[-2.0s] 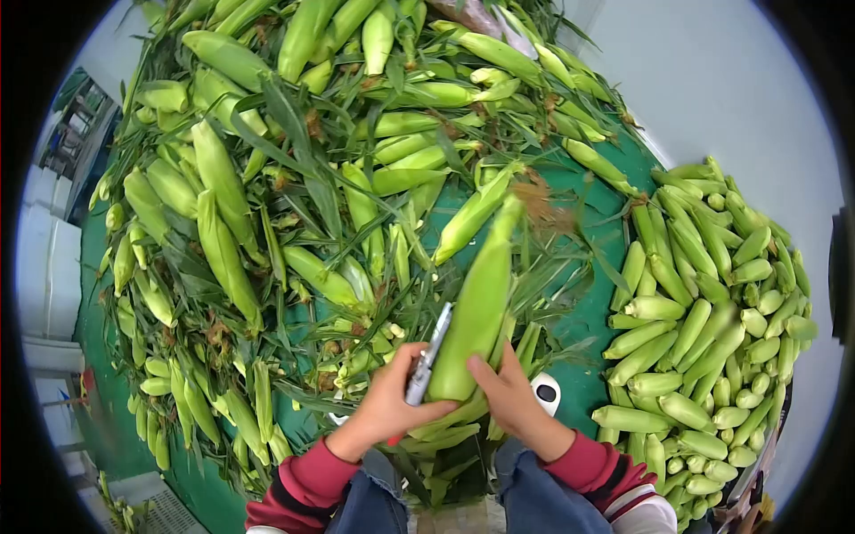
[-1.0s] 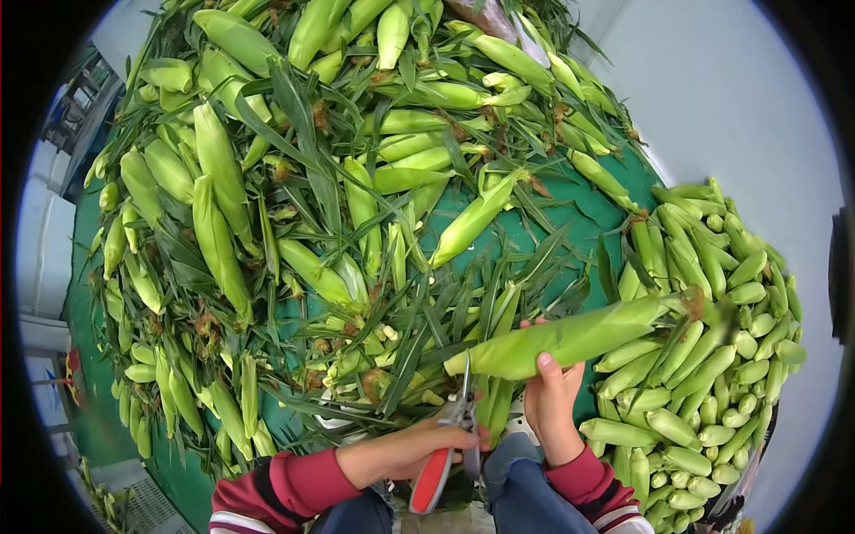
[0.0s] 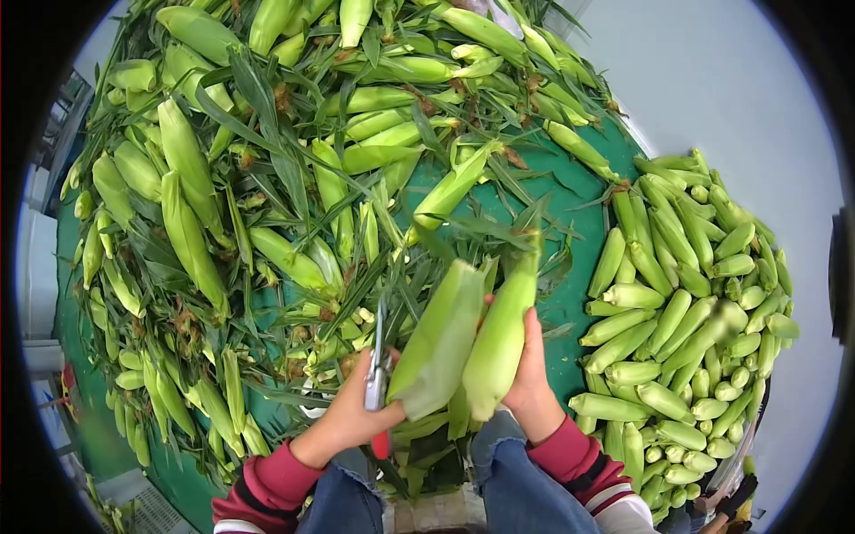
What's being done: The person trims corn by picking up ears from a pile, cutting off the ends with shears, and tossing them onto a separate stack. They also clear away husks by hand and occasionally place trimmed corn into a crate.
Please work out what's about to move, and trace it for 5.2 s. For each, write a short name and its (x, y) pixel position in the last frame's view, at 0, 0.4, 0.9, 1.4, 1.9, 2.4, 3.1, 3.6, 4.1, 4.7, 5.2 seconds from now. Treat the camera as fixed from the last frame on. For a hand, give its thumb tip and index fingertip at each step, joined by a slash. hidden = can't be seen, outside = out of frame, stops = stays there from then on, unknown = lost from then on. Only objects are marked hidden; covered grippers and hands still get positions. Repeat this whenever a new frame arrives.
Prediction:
red-handled pruning shears: (377, 378) (401, 409) (395, 391) (393, 394) (370, 348) (364, 355) (371, 352) (380, 351) (360, 351) (256, 265) (271, 323)
ear of corn with brown silk: (501, 334) (500, 315) (464, 353) (485, 367) (464, 376) (440, 377) (432, 361) (433, 359) (436, 355) (668, 451) hidden
green ear of corn: (287, 259) (287, 259) (287, 259) (287, 259) (287, 259) (287, 259) (287, 259) (287, 259) (287, 259) (291, 271) (296, 283)
left hand: (399, 406)/(391, 364) (404, 441)/(411, 372) (405, 425)/(403, 360) (404, 423)/(411, 364) (396, 364)/(385, 326) (394, 371)/(376, 339) (404, 354)/(390, 326) (390, 343)/(393, 325) (372, 349)/(384, 323) (284, 249)/(290, 262) (277, 286)/(287, 283)
right hand: (532, 309)/(489, 302) (490, 364)/(510, 308) (484, 385)/(489, 335) (495, 370)/(478, 338) (468, 399)/(449, 359) (443, 406)/(454, 352) (435, 354)/(450, 336) (472, 321)/(468, 318) (444, 406)/(445, 339) (676, 447)/(670, 443) (717, 405)/(732, 398)

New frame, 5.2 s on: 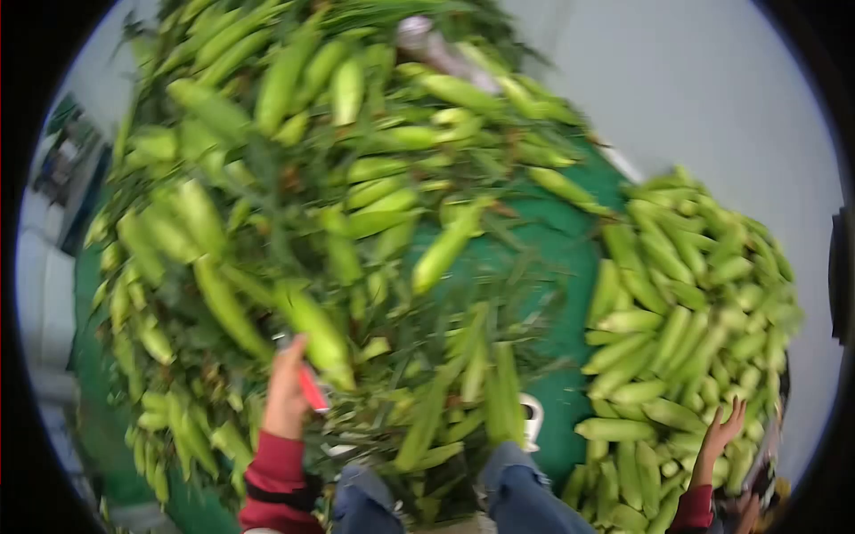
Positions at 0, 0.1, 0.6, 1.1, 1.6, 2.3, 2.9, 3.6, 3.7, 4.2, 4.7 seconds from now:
red-handled pruning shears: (297, 367) (313, 376) (402, 407) (422, 425) (426, 399) (365, 424) (403, 411) (375, 385) (379, 387) (374, 371) (373, 370)
green ear of corn: (317, 334) (335, 337) (460, 338) (512, 347) (486, 346) (510, 347) (451, 382) (443, 400) (443, 401) (433, 392) (435, 391)
left hand: (302, 336)/(309, 334) (326, 348)/(325, 336) (418, 428)/(400, 398) (431, 434)/(445, 414) (446, 424)/(426, 383) (383, 451)/(373, 411) (403, 431)/(397, 399) (398, 397)/(386, 368) (393, 399)/(386, 369) (392, 389)/(391, 356) (404, 377)/(390, 352)
right hand: (726, 408)/(740, 398) (645, 381)/(646, 365) (457, 340)/(456, 336) (500, 350)/(505, 329) (475, 360)/(475, 345) (528, 332)/(501, 323) (477, 412)/(481, 370) (443, 430)/(458, 383) (443, 427)/(459, 383) (435, 432)/(447, 389) (435, 426)/(450, 391)

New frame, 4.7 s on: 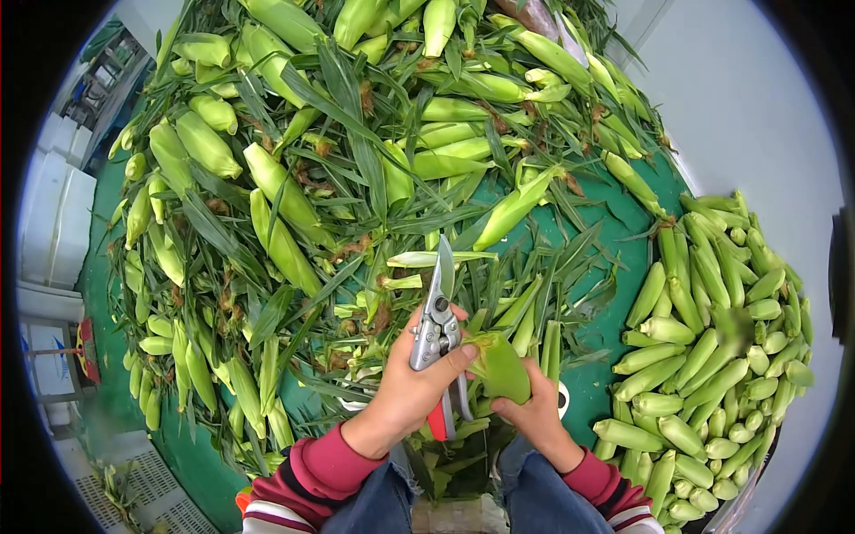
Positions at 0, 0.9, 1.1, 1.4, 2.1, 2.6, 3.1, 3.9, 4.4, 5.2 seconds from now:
red-handled pruning shears: (438, 334) (451, 351) (438, 345) (396, 348) (260, 227) (424, 431) (462, 366) (468, 419) (495, 403) (474, 373)
green ear of corn: (498, 367) (523, 366) (498, 369) (692, 477) hidden hidden hidden hidden hidden hidden
long green ear of corn: (283, 244) (283, 244) (284, 246) (286, 249) (290, 254) (436, 366) (526, 321) (611, 305) (598, 331) (567, 329)
left hand: (475, 348)/(462, 315) (488, 378)/(478, 332) (474, 365)/(454, 316) (414, 375)/(418, 332) (288, 239)/(253, 239) (417, 406)/(434, 405) (480, 403)/(463, 352) (488, 441)/(498, 398) (513, 407)/(520, 376) (489, 405)/(495, 354)
right hand: (483, 405)/(504, 367) (516, 399)/(479, 372) (507, 409)/(523, 362) (692, 485)/(688, 475) (653, 423)/(657, 406) (452, 329)/(401, 348) (539, 323)/(537, 308) (635, 307)/(622, 292) (587, 332)/(593, 313) (560, 346)/(560, 318)

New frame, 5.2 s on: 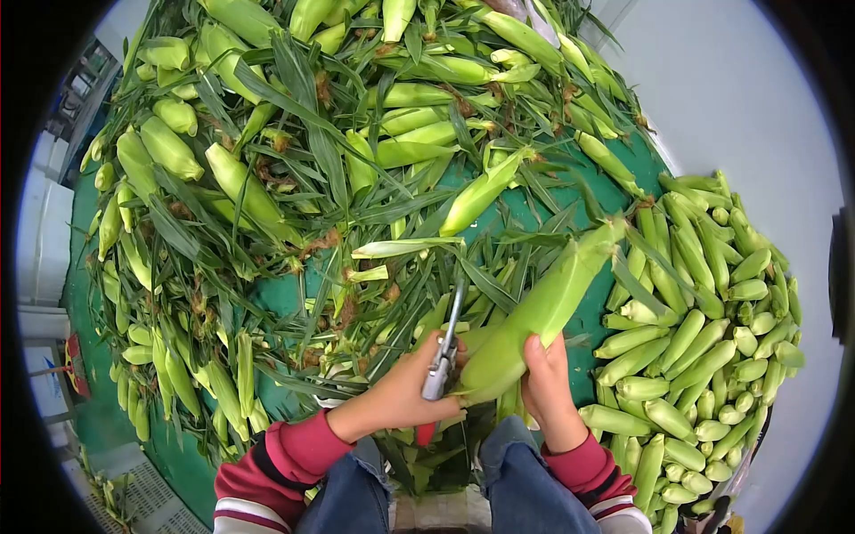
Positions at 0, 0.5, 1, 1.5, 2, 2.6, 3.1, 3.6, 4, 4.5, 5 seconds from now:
red-handled pruning shears: (440, 367) (447, 384) (396, 383) (414, 382) (426, 393) (422, 402) (407, 354) (416, 338) (407, 342) (448, 387) (437, 375)
long green ear of corn: (537, 318) (526, 320) (540, 320) (524, 326) (494, 363) (515, 379) (470, 388) (479, 365) (476, 362) (723, 475) hidden
left hand: (457, 400)/(460, 347) (465, 412)/(465, 357) (414, 421)/(409, 361) (412, 413)/(407, 367) (427, 423)/(435, 351) (438, 424)/(444, 382) (422, 373)/(427, 330) (434, 359)/(441, 317) (432, 372)/(437, 320) (433, 415)/(442, 380) (439, 421)/(443, 368)
right hand: (528, 337)/(530, 305) (506, 360)/(509, 317) (569, 311)/(518, 307) (520, 332)/(522, 305) (515, 395)/(520, 345) (509, 404)/(522, 357) (464, 423)/(488, 368) (498, 384)/(460, 365) (493, 388)/(467, 367) (710, 477)/(707, 469) (630, 295)/(636, 275)

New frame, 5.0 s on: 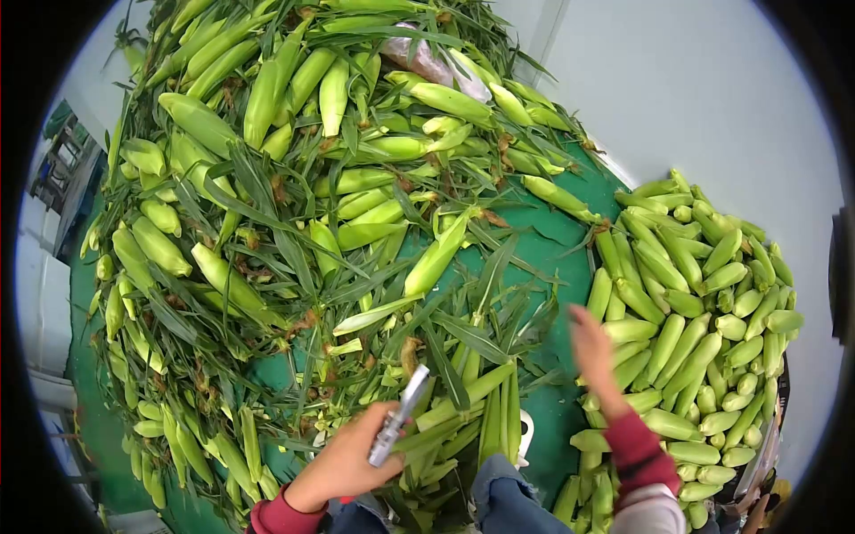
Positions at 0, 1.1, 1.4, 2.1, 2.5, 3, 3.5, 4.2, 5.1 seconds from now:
red-handled pruning shears: (394, 425) (435, 447) (407, 466) (398, 436) (395, 457) (396, 442) (388, 434) (381, 444) (368, 446)
leafy ear of corn: (440, 254) (519, 381) (506, 357) (470, 396) (489, 401) (480, 392) (436, 417) (450, 425) (446, 427)
left hand: (400, 462)/(399, 419) (448, 461)/(462, 425) (430, 475)/(432, 445) (423, 464)/(419, 426) (420, 488)/(409, 446) (393, 473)/(386, 421) (382, 437)/(392, 410) (384, 472)/(395, 412) (371, 472)/(395, 420)
right hand: (584, 324)/(589, 303) (501, 394)/(514, 356) (486, 374)/(495, 349) (506, 381)/(466, 367) (531, 357)/(489, 341) (492, 399)/(479, 374) (460, 452)/(452, 390) (491, 451)/(457, 427) (485, 444)/(452, 438)

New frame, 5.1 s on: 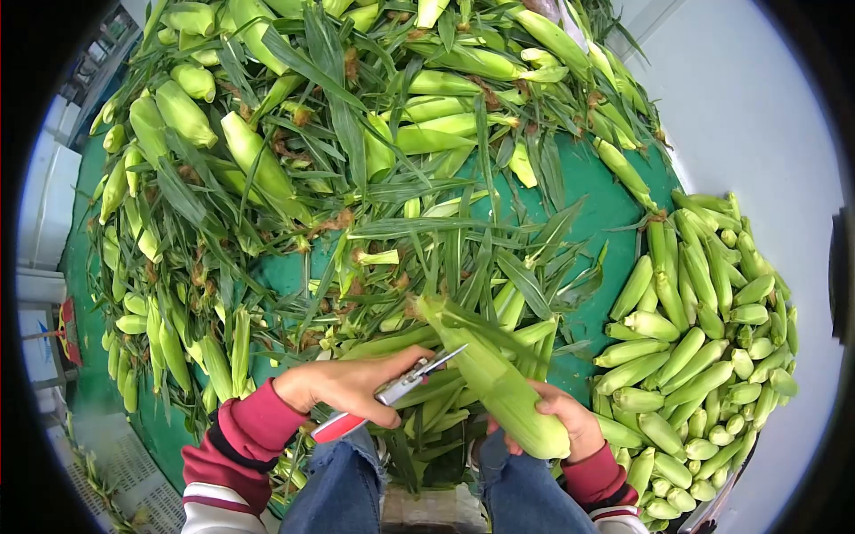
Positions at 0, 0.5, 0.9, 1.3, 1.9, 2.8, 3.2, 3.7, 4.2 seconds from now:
red-handled pruning shears: (398, 387) (399, 361) (430, 380) (437, 366) (421, 369) (415, 338) (417, 339) (402, 343) (443, 385)
leafy ear of corn: (497, 380) (519, 389) (497, 378) (493, 381) (478, 383) (484, 350) (486, 353) (505, 350) (526, 369)
left hand: (397, 421)/(435, 360) (396, 387)/(404, 357) (445, 419)/(440, 357) (403, 384)/(417, 346) (445, 391)/(436, 344) (444, 369)/(444, 319) (446, 375)/(446, 324) (437, 369)/(437, 321) (431, 417)/(445, 357)
right hand: (539, 409)/(489, 392) (531, 426)/(516, 369) (488, 421)/(511, 358) (482, 418)/(509, 359) (468, 415)/(491, 363) (499, 402)/(460, 357) (495, 403)/(466, 351) (495, 382)/(534, 333) (521, 400)/(551, 353)

